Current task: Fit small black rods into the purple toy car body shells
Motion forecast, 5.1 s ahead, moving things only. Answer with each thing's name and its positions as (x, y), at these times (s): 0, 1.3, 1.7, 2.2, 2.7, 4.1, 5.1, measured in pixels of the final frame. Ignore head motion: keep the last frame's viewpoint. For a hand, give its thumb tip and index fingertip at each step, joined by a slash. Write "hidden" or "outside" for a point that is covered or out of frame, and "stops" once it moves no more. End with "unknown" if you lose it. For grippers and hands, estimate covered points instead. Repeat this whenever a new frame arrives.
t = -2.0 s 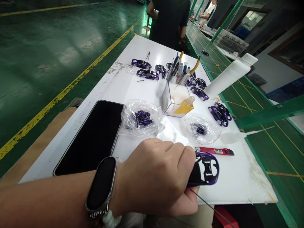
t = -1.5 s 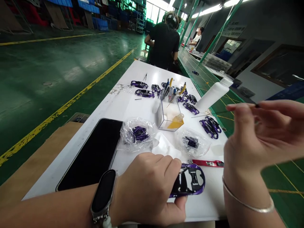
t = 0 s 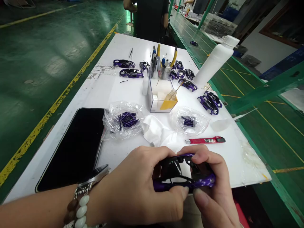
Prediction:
purple toy car body shell: (183, 173) (185, 174) (186, 176) (192, 183) (192, 184) (190, 184) (188, 174)
left hand: (179, 189)/(173, 184) (182, 190)/(175, 187) (183, 196)/(178, 188) (196, 205)/(189, 184) (193, 203)/(189, 186) (193, 202)/(191, 169) (199, 183)/(185, 169)
right hand: (198, 186)/(199, 163) (191, 181)/(195, 172) (197, 181)/(200, 170) (205, 194)/(211, 181) (205, 196)/(211, 182) unknown

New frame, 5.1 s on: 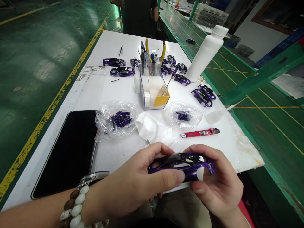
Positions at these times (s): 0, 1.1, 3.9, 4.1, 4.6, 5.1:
purple toy car body shell: (181, 167) (178, 167) (187, 183) (192, 185) (196, 184) (198, 187)
left hand: (190, 174)/(179, 162) (187, 182)/(176, 162) (178, 203)/(177, 160) (181, 205)/(185, 159) (179, 201)/(191, 160) (187, 206)/(187, 162)
right hand: (189, 193)/(194, 150) (188, 178)/(187, 158) (203, 211)/(228, 166) (203, 207)/(219, 162) (209, 217)/(218, 158) (220, 221)/(214, 160)

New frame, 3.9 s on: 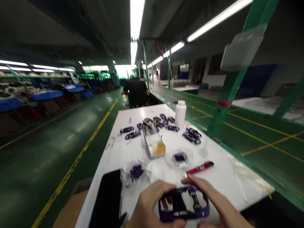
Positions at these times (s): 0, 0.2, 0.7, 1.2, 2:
left hand: (184, 224)/(177, 190) (186, 224)/(179, 187) (186, 224)/(180, 185) (187, 221)/(181, 189) (187, 220)/(182, 190)
right hand: (200, 226)/(193, 181) (199, 222)/(190, 180) (201, 225)/(190, 178) (202, 221)/(190, 181) (194, 220)/(191, 183)

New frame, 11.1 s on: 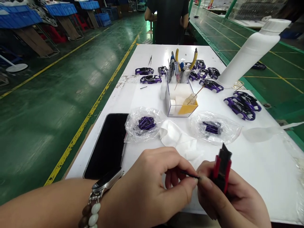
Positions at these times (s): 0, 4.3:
red utility knife: (222, 171) (235, 189)
small black rod: (191, 175) (192, 168)
left hand: (197, 182)/(197, 182) (189, 170)/(195, 177)
right hand: (198, 174)/(194, 183) (222, 190)/(212, 176)

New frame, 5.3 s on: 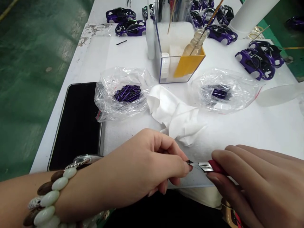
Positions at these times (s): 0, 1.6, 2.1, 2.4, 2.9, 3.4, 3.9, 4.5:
red utility knife: (215, 167) (210, 156) (213, 160) (211, 158) (210, 159) (217, 159) (228, 159) (222, 162)
small black rod: (189, 163) (184, 151) (186, 156) (185, 155) (185, 156) (185, 154) (198, 167) (197, 173)
left hand: (189, 171)/(185, 176) (188, 157)/(183, 163) (188, 161)/(182, 164) (188, 161)/(181, 165) (191, 162)/(183, 165) (188, 161)/(184, 165) (200, 167)/(198, 180) (202, 176)/(196, 186)
right hand: (208, 175)/(220, 179) (208, 162)/(215, 159) (208, 168)/(212, 162) (204, 168)/(212, 164) (214, 165)/(223, 169) unknown

